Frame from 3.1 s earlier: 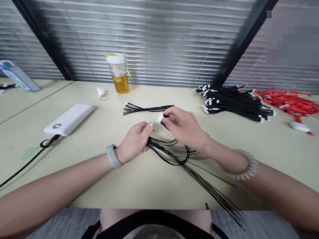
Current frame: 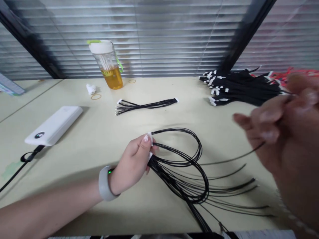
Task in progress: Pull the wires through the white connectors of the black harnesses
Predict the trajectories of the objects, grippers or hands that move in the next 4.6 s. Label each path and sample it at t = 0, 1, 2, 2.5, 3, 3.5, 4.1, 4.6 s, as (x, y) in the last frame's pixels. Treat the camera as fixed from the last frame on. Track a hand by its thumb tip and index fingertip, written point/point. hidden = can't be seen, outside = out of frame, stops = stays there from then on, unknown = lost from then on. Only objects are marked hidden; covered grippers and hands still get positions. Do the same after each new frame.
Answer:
black wire harness with white connectors: (174, 173) (183, 172) (179, 172) (179, 172) (179, 172) (183, 164) (183, 166) (183, 167)
left hand: (153, 135)/(155, 149) (166, 139)/(165, 158) (164, 128)/(163, 144) (166, 129)/(164, 147) (166, 130)/(164, 147) (164, 129)/(164, 145) (164, 133)/(164, 148) (167, 134)/(167, 152)

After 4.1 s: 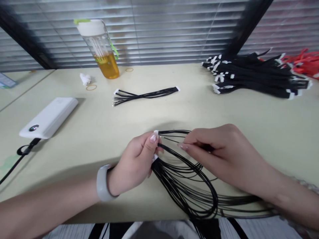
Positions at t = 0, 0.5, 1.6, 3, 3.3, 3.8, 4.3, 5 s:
black wire harness with white connectors: (178, 174) (177, 175) (179, 182) (179, 183) (180, 179) (173, 164) (172, 167) (173, 168)
left hand: (157, 134)/(159, 149) (160, 136)/(161, 154) (168, 143)/(163, 162) (168, 139)/(160, 163) (165, 137)/(160, 156) (153, 122)/(151, 141) (154, 123)/(152, 141) (157, 125)/(153, 143)
right hand: (186, 146)/(187, 157) (185, 148)/(187, 158) (181, 148)/(181, 154) (185, 150)/(192, 160) (180, 147)/(185, 148) (185, 158)/(204, 165) (174, 161)/(181, 173) (174, 161)/(179, 171)

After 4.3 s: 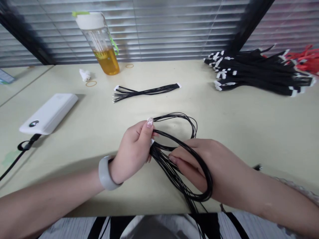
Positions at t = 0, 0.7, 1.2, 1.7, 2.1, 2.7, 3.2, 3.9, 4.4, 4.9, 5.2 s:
black wire harness with white connectors: (173, 163) (174, 163) (176, 161) (178, 162) (178, 172) (178, 174) (181, 178) (174, 173) (174, 171) (174, 173) (180, 163)
left hand: (156, 119)/(153, 138) (158, 121)/(155, 139) (158, 121)/(155, 138) (159, 124)/(158, 141) (157, 127)/(157, 148) (159, 128)/(156, 152) (166, 137)/(161, 159) (161, 124)/(158, 143) (161, 124)/(157, 144) (161, 124)/(158, 144) (161, 122)/(158, 141)
right hand: (175, 157)/(182, 169) (175, 157)/(180, 167) (197, 143)/(201, 150) (206, 124)/(193, 108) (185, 141)/(181, 146) (190, 140)/(189, 151) (180, 144)/(181, 152) (170, 172)/(183, 184) (170, 165)/(178, 176) (171, 161)/(175, 169) (202, 135)/(206, 141)

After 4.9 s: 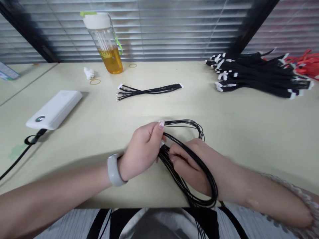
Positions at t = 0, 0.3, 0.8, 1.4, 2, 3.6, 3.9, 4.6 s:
black wire harness with white connectors: (177, 169) (182, 159) (184, 164) (185, 171) (185, 173) (178, 155) (180, 159) (182, 169)
left hand: (165, 121)/(161, 141) (165, 120)/(161, 139) (164, 124)/(163, 142) (167, 131)/(165, 150) (170, 134)/(167, 152) (158, 118)/(158, 134) (162, 120)/(161, 137) (165, 126)/(163, 148)
right hand: (174, 157)/(178, 166) (205, 133)/(208, 139) unknown

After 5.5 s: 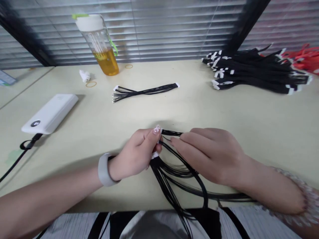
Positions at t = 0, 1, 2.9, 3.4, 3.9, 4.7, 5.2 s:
black wire harness with white connectors: (176, 172) (170, 160) (174, 158) (175, 163) (177, 171) (177, 174) (172, 160)
left hand: (161, 127)/(158, 152) (154, 117)/(155, 136) (154, 117)/(155, 136) (154, 121)/(156, 141) (160, 130)/(160, 149) (164, 135)/(162, 155) (154, 118)/(153, 136)
right hand: (179, 147)/(181, 153) (177, 156)/(195, 169) (198, 140)/(205, 147) (196, 125)/(188, 107) (182, 140)/(183, 136) (180, 141)/(183, 143) (178, 148)/(196, 149)

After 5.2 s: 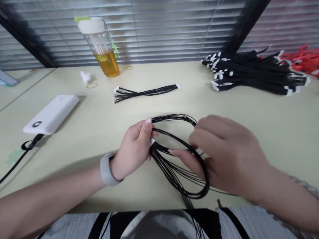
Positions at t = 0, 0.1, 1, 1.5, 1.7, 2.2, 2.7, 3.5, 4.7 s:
black wire harness with white connectors: (172, 160) (171, 160) (170, 164) (171, 165) (176, 157) (177, 164) (178, 172) (177, 173) (171, 166)
left hand: (155, 119)/(153, 136) (154, 119)/(153, 136) (152, 118)/(153, 138) (155, 120)/(155, 139) (157, 120)/(155, 138) (157, 125)/(158, 144) (159, 131)/(160, 152) (161, 129)/(158, 154) (156, 118)/(157, 138)
right hand: (178, 148)/(195, 149) (177, 155)/(199, 166) (166, 158)/(183, 167) (176, 154)/(182, 163) unknown

